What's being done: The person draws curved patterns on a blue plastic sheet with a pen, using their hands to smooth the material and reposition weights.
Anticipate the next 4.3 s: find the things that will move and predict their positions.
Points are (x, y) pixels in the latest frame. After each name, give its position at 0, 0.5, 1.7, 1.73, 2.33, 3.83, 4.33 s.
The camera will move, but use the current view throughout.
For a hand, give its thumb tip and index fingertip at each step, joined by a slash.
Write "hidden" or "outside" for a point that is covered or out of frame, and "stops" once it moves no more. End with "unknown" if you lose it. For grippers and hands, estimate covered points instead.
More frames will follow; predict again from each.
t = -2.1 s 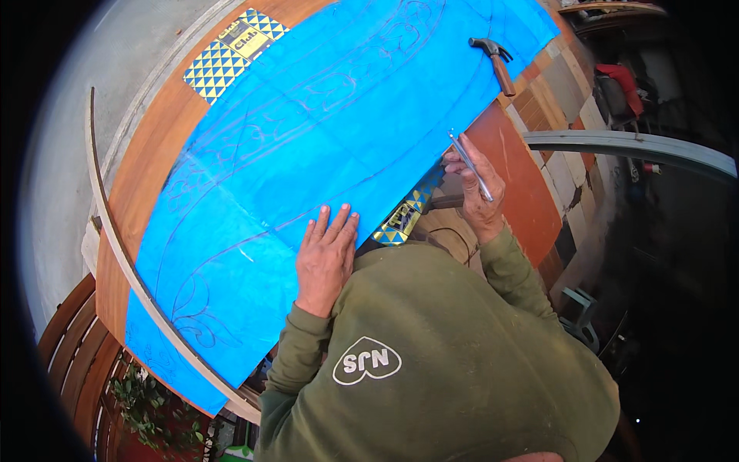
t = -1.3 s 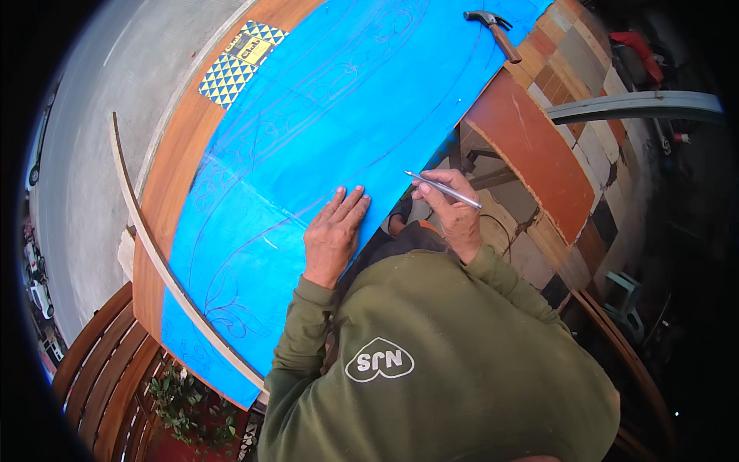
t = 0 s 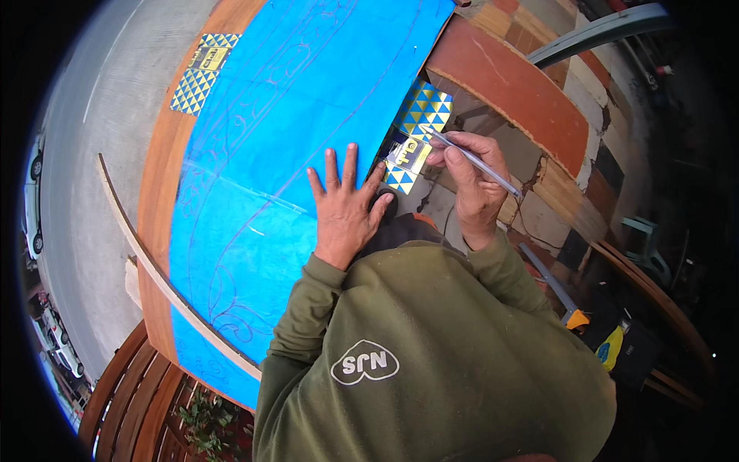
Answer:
silver ballpoint pen: (475, 162) (401, 123) (367, 150) (365, 151) (357, 153) (369, 151) (355, 157)
left hand: (390, 197)/(382, 166) (383, 200)/(380, 174) (316, 172)/(310, 137) stops
right hand: (455, 152)/(452, 137) (381, 121)/(378, 111) (340, 154)/(347, 152) (339, 154)/(346, 152) (331, 156)/(338, 156) (343, 149)/(348, 150) (331, 157)/(335, 156)

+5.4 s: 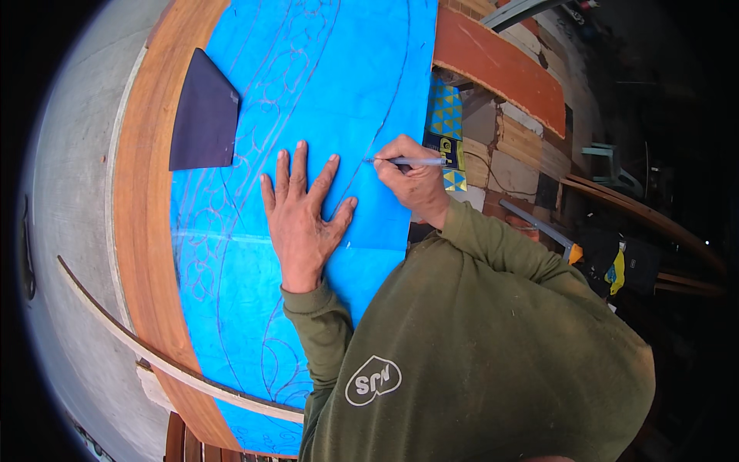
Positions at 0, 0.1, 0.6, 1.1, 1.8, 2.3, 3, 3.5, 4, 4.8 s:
silver ballpoint pen: (405, 161) (410, 162) (405, 160) (422, 142) (416, 138) (416, 133) (480, 87) (421, 116) (418, 128) (423, 120)
right hand: (377, 165)/(382, 163) (378, 165)/(384, 164) (376, 166)/(379, 165) (391, 145)/(393, 146) (391, 138)/(394, 138) (391, 136)/(392, 137) (456, 80)/(456, 84) (396, 121)/(398, 123) (390, 132)/(392, 133) (399, 122)/(402, 122)

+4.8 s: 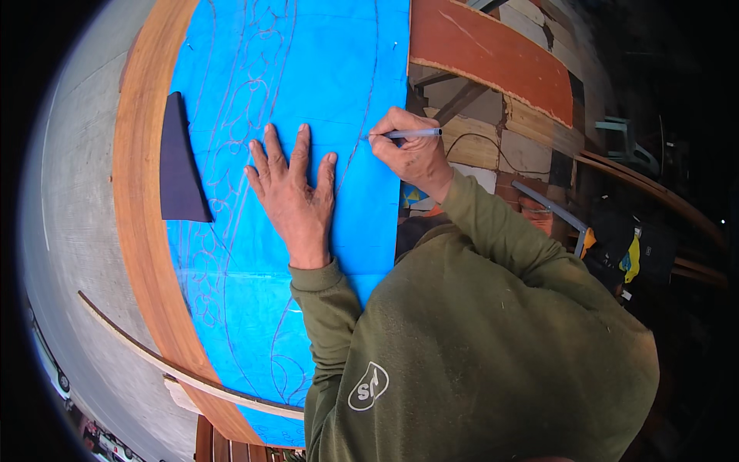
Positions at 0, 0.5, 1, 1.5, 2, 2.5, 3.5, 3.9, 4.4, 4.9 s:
silver ballpoint pen: (402, 134) (409, 119) (408, 109) (412, 89) (420, 69) (430, 69) (413, 68) (415, 61) (547, 110) (521, 155)
right hand: (375, 140)/(379, 140) (379, 126)/(383, 127) (379, 113)/(385, 113) (382, 92)/(386, 94) (394, 66)/(396, 68) (401, 65)/(401, 66) (382, 71)/(388, 77) (387, 61)/(389, 68) (528, 94)/(527, 95) (506, 148)/(500, 139)

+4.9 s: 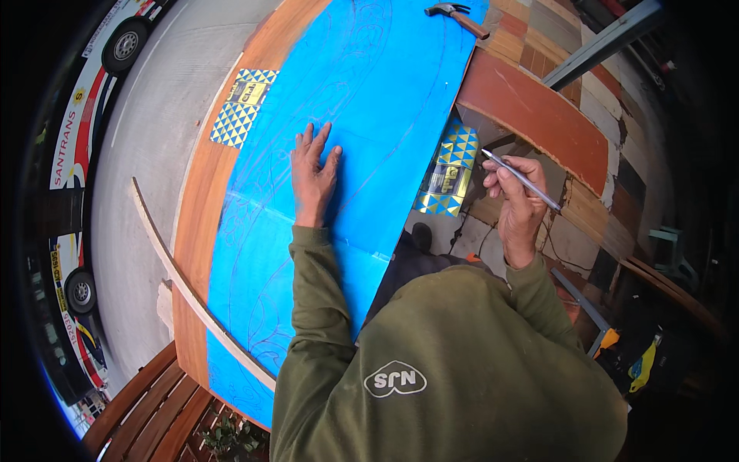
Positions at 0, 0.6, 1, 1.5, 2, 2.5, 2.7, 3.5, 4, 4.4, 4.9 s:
silver ballpoint pen: (521, 179) (407, 163) (363, 154) (355, 154) (345, 151) (300, 131) (260, 120) (262, 108) (350, 147) (339, 150) (338, 152)
left hand: (343, 153)/(331, 128) (259, 167)/(249, 158) (285, 163)/(270, 153) (290, 166)/(271, 152) (305, 174)/(269, 148) stops
right hand: (507, 169)/(506, 164) (385, 165)/(388, 162) (343, 160)/(346, 157) (334, 160)/(337, 157) (324, 157)/(328, 157) (281, 140)/(285, 137) (251, 134)/(254, 134) (251, 121)/(252, 121) (330, 153)/(332, 154) (321, 157)/(324, 157) (319, 159)/(323, 158)

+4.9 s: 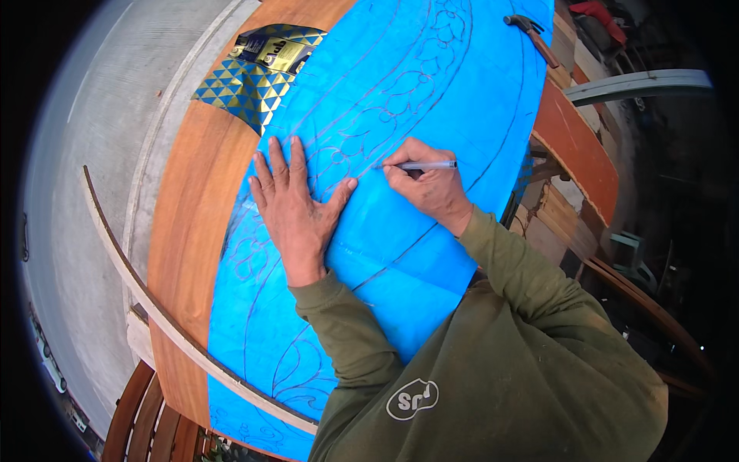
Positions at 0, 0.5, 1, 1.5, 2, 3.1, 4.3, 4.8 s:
silver ballpoint pen: (415, 165) (409, 171) (419, 170) (418, 169) (416, 169) (416, 172) (433, 158) (433, 159)
right hand: (386, 169)/(390, 169) (381, 174)/(384, 173) (389, 167)/(391, 166) (391, 165)/(393, 164) (390, 172)/(391, 171) (389, 171)/(390, 169) (405, 160)/(405, 159) (406, 155)/(405, 153)

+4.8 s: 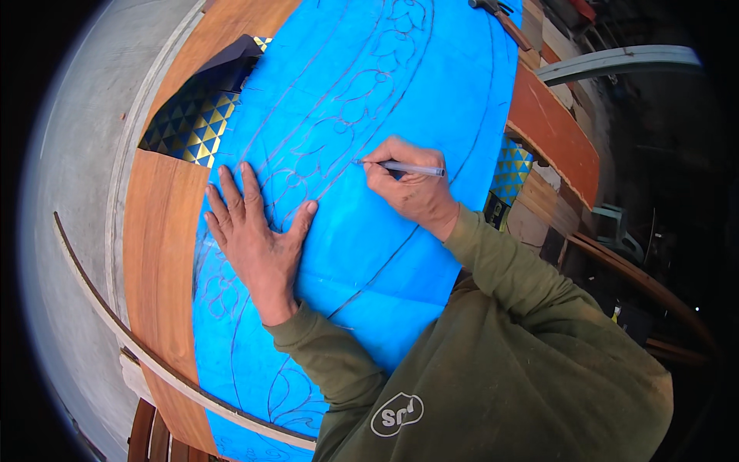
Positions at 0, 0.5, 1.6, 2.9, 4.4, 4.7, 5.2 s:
silver ballpoint pen: (400, 166) (413, 143) (420, 130) (445, 101) (457, 80) (461, 85) (463, 79)
right hand: (369, 166)/(368, 164) (381, 149)/(381, 146) (389, 135)/(390, 134) (417, 99)/(416, 104) (435, 69)/(432, 69) stops

